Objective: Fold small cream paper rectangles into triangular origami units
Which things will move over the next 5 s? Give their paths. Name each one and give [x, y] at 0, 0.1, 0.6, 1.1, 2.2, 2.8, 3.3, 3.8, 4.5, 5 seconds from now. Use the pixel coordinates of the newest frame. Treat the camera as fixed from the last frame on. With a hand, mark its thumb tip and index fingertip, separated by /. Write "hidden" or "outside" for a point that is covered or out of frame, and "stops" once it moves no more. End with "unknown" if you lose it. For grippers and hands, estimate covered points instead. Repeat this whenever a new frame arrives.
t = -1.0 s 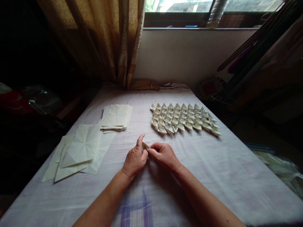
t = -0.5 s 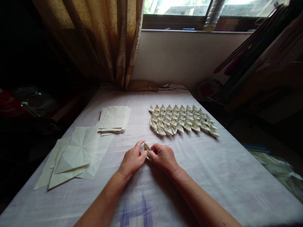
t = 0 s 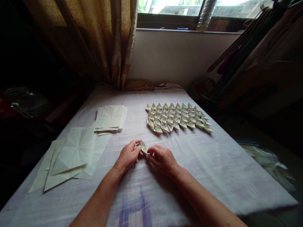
folded cream origami boat: [144, 149] [144, 150] [178, 129] [202, 128] [201, 130] stops
cream paper sheet: [110, 117] [110, 117] [110, 117] [110, 117] [110, 117] [112, 115] [112, 115] [134, 135] [143, 155] [142, 157]
left hand: [141, 146]/[142, 142] [141, 147]/[142, 142] [143, 146]/[142, 143] [144, 147]/[143, 144] [143, 146]/[143, 143] [121, 127]/[117, 123] [116, 123]/[115, 124] [140, 150]/[139, 154] [134, 167]/[134, 174] [134, 158]/[132, 166]
right hand: [148, 156]/[148, 155] [149, 154]/[149, 156] [184, 135]/[181, 134] [203, 132]/[203, 133] [184, 134]/[183, 135] [152, 141]/[151, 143] [151, 141]/[150, 143] [143, 149]/[139, 145] [160, 158]/[160, 166] [155, 149]/[156, 154]

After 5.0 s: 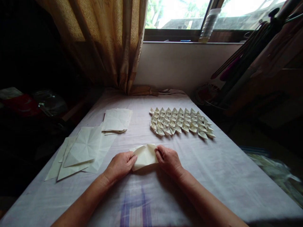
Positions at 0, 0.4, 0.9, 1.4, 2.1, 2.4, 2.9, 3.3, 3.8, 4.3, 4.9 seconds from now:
cream paper sheet: [144, 156] [150, 165] [148, 158] [147, 153] [146, 152] [146, 152] [147, 152] [147, 153] [147, 155] [147, 157] [146, 157]
left hand: [136, 157]/[135, 165] [140, 180]/[150, 171] [141, 164]/[143, 153] [151, 178]/[155, 160] [151, 178]/[153, 159] [151, 178]/[154, 158] [150, 177]/[154, 158] [150, 176]/[153, 158] [150, 178]/[153, 160] [136, 184]/[145, 169] [129, 187]/[139, 170]
right hand: [157, 150]/[157, 155] [159, 178]/[154, 169] [158, 158]/[161, 164] [157, 154]/[158, 159] [157, 153]/[158, 157] [158, 153]/[158, 146] [158, 153]/[158, 157] [157, 155]/[158, 156] [159, 164]/[159, 158] [161, 164]/[161, 158] [146, 187]/[140, 167]

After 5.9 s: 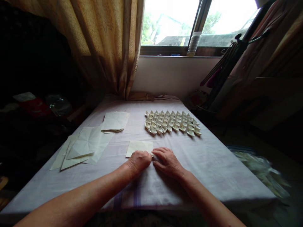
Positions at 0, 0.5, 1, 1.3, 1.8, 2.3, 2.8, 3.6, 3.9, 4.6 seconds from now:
cream paper sheet: [140, 148] [144, 155] [143, 151] stops
left hand: [146, 158]/[147, 160] [133, 162]/[138, 161] [135, 154]/[136, 152] [136, 153]/[135, 138] [137, 156]/[140, 151] [138, 158]/[141, 151] [137, 158]/[140, 151] [136, 153]/[139, 152] [136, 153]/[138, 150] [133, 146]/[134, 147]
right hand: [156, 163]/[151, 154] [154, 158]/[148, 156] [150, 152]/[149, 155] [149, 151]/[151, 155] [150, 151]/[151, 155] [150, 150]/[151, 154] [150, 150]/[151, 154] [146, 152]/[147, 153] [143, 155]/[145, 153] [152, 155]/[152, 155]

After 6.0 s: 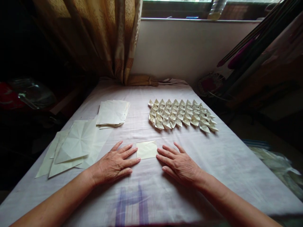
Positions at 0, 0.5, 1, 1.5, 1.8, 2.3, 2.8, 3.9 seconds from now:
cream paper sheet: [147, 149] [144, 149] [140, 147] [141, 149] [140, 152] [139, 151] [140, 149] [142, 151]
left hand: [133, 171]/[141, 161] [140, 155]/[137, 158] [133, 154]/[139, 150] [139, 155]/[142, 154] [136, 160]/[141, 160] [134, 154]/[135, 146] [137, 158]/[142, 152] [137, 159]/[143, 152]
right hand: [163, 167]/[155, 158] [146, 161]/[145, 159] [149, 150]/[146, 153] [150, 155]/[146, 156] [149, 159]/[146, 161] [147, 150]/[145, 149] [146, 149]/[147, 150] [149, 150]/[148, 149]

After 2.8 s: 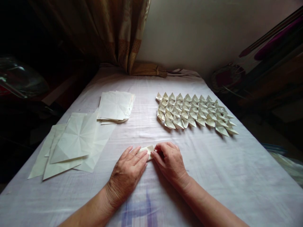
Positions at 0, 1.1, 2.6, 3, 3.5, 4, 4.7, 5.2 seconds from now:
left hand: [145, 163]/[151, 155] [145, 164]/[151, 155] [135, 165]/[146, 164] [141, 162]/[143, 164] [141, 157]/[144, 148] [143, 159]/[148, 153] [147, 167]/[149, 153] [139, 177]/[146, 162]
right hand: [154, 151]/[156, 153] [158, 153]/[157, 151] [159, 160]/[155, 158] [157, 157]/[155, 157] [154, 153]/[156, 157] [154, 152]/[155, 156] [151, 152]/[154, 150] [154, 152]/[155, 146]

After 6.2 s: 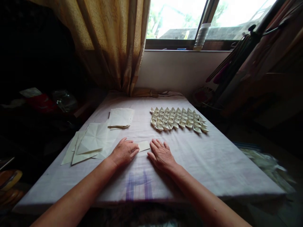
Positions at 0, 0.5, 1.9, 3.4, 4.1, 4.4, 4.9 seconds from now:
cream paper sheet: [144, 146] [145, 144] [147, 138] stops
left hand: [138, 150]/[139, 152] [143, 148]/[143, 142] [144, 143]/[142, 146] [143, 142]/[141, 145] [143, 142]/[141, 144] [143, 142]/[140, 144] [138, 144]/[137, 144]
right hand: [149, 153]/[148, 144] [151, 151]/[150, 147] [149, 145]/[149, 146] [151, 144]/[147, 143] [151, 147]/[144, 143] stops

